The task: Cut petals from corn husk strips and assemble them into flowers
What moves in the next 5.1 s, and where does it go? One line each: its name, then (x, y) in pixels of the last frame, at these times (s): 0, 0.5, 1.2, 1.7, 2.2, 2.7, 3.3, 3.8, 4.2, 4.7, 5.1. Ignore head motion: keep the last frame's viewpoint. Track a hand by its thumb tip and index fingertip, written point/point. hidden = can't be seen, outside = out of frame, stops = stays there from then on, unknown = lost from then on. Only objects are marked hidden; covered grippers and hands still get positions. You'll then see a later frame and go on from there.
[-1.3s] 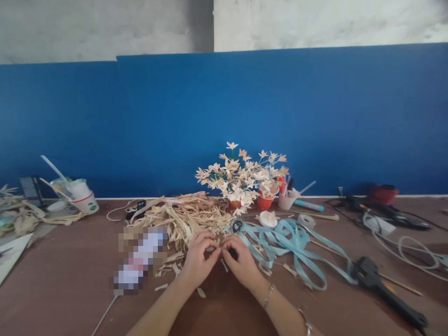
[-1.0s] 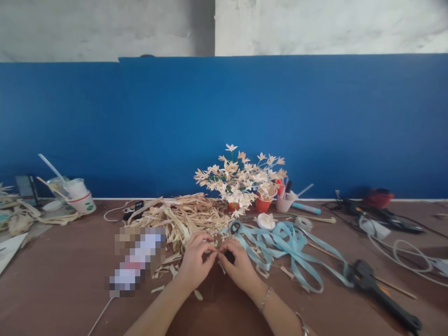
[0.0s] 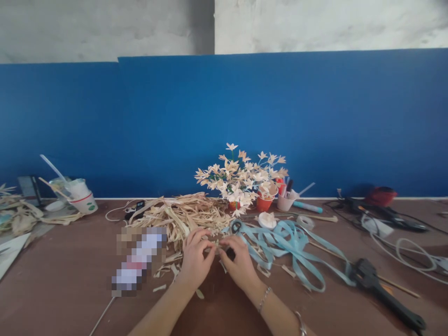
small bunch of corn husk petals: (217, 245) (218, 249) (218, 250) (212, 250) (209, 247) (216, 248) (218, 250) (217, 247) (217, 249) (218, 249) (204, 241)
short cut corn husk piece: (200, 294) (200, 294) (200, 294) (200, 294) (199, 292) (219, 250) hidden hidden hidden hidden hidden
left hand: (212, 246)/(215, 250) (214, 251)/(216, 256) (214, 253)/(218, 255) (209, 248)/(210, 252) (207, 245)/(212, 247) (212, 248)/(214, 254) (213, 253)/(216, 258) (211, 250)/(214, 253) (210, 251)/(213, 256) (213, 252)/(215, 256) (200, 239)/(202, 242)
right hand: (223, 249)/(220, 247) (223, 250)/(223, 258) (223, 252)/(221, 255) (212, 280)/(210, 278) (204, 286)/(204, 288) (224, 251)/(221, 253) (224, 254)/(224, 260) (227, 249)/(223, 246) (230, 249)/(228, 253) (224, 250)/(223, 256) (227, 249)/(224, 254)

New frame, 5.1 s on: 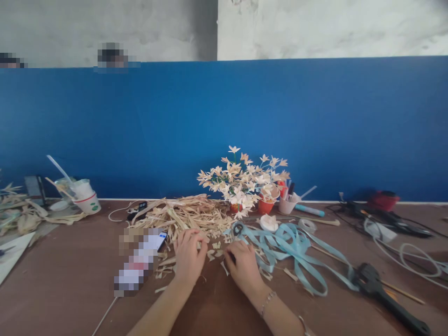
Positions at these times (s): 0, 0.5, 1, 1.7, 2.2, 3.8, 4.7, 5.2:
long corn husk leaf: hidden hidden hidden (190, 235) (197, 226) (199, 233) (194, 216) (197, 209)
left hand: (202, 241)/(204, 244) (172, 226)/(177, 222) (189, 236)/(194, 233) (175, 229)/(174, 224) (194, 232)/(197, 234) (191, 228)/(191, 229) (181, 225)/(181, 222) (179, 224)/(184, 222)
right hand: (228, 252)/(225, 257) (222, 248)/(217, 250) (211, 222)/(207, 218) (199, 228)/(197, 232) (202, 226)/(199, 227) (205, 230)/(204, 237) (196, 219)/(197, 225) (203, 211)/(204, 214)

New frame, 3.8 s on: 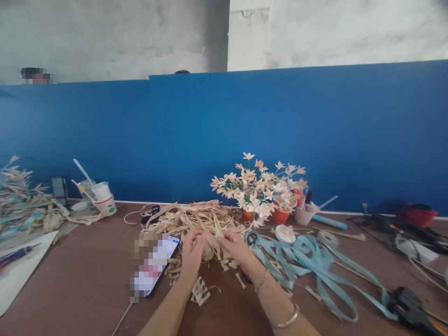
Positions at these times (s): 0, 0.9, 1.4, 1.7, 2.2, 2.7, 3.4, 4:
long corn husk leaf: (212, 240) (206, 222) (210, 215) (210, 212) (209, 230) (197, 216) (197, 216) hidden
thin corn husk strand: hidden hidden (218, 209) (217, 206) (209, 188) (213, 205) (220, 237) (227, 254)
left hand: (204, 235)/(204, 236) (193, 231)/(193, 228) (192, 230)/(196, 227) (198, 233)/(200, 229) (188, 231)/(187, 226) (192, 232)/(195, 229) (199, 239)/(202, 228) (227, 245)/(228, 252)
right hand: (218, 237)/(217, 244) (209, 226)/(210, 231) (217, 217)/(217, 221) (216, 211)/(216, 214) (214, 204)/(215, 208) (206, 254)/(204, 256) (225, 234)/(227, 241) (229, 261)/(227, 264)

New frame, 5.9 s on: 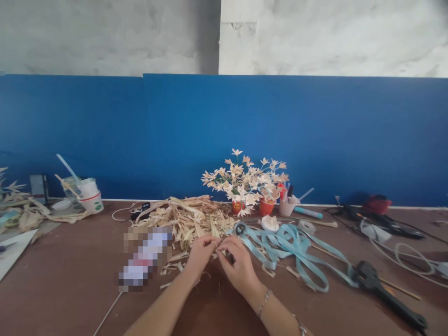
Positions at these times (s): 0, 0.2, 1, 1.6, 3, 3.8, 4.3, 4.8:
small bunch of corn husk petals: (218, 245) (219, 244) (226, 245) (222, 242) (222, 243) (221, 242) (214, 237) (208, 230)
thin corn husk strand: (217, 249) (220, 243) hidden hidden (224, 243) (224, 242) (223, 235) (222, 233)
left hand: (221, 241)/(221, 247) (223, 245)/(223, 253) (222, 252)/(229, 255) (219, 245)/(224, 246) (221, 244)/(221, 249) (223, 240)/(219, 250) (216, 235)/(214, 245) (207, 229)/(206, 229)
right hand: (221, 253)/(218, 253) (226, 248)/(221, 249) (223, 243)/(224, 252) (225, 247)/(224, 252) (227, 248)/(225, 250) (229, 245)/(226, 248) (232, 238)/(231, 243) (236, 235)/(234, 240)

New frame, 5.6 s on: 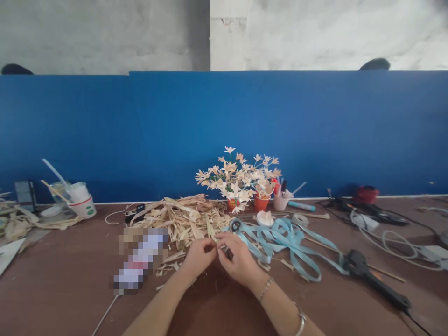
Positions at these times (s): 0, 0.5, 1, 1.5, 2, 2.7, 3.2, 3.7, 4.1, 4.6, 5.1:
small bunch of corn husk petals: (216, 244) (218, 240) (220, 242) (219, 240) (219, 241) (213, 236) (210, 234) (209, 234) (207, 234) (207, 233) (218, 241)
left hand: (217, 248)/(218, 254) (214, 245)/(219, 241) (217, 244)/(225, 240) (217, 241)/(221, 246) (218, 242)/(219, 246) (214, 235)/(214, 242) (212, 234)/(212, 240) (210, 233)/(210, 240) (209, 233)/(209, 239) (208, 233)/(209, 237) (216, 242)/(219, 243)
right hand: (222, 250)/(217, 250) (222, 238)/(224, 246) (221, 245)/(222, 249) (222, 244)/(223, 248) (221, 240)/(223, 245) (220, 244)/(219, 241) (219, 243)/(219, 241) (221, 242)/(220, 241) (221, 240)/(221, 241) (224, 237)/(224, 241) (223, 242)/(220, 246)

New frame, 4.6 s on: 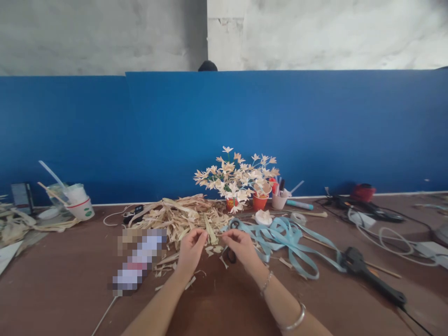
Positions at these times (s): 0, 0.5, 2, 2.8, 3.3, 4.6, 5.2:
small bunch of corn husk petals: (206, 233) (216, 241) (220, 242) (221, 243) (221, 244) (225, 245) (225, 250)
left hand: (206, 233)/(208, 237) (215, 242)/(217, 243) (221, 243)/(220, 247) (222, 243)/(220, 250) (223, 243)/(221, 252) (227, 248)/(225, 255) (226, 250)/(225, 257)
right hand: (222, 237)/(222, 240) (222, 241)/(218, 246) (224, 237)/(225, 245) (224, 236)/(225, 244) (222, 238)/(222, 247) (225, 234)/(231, 243) (364, 272)/(365, 265)

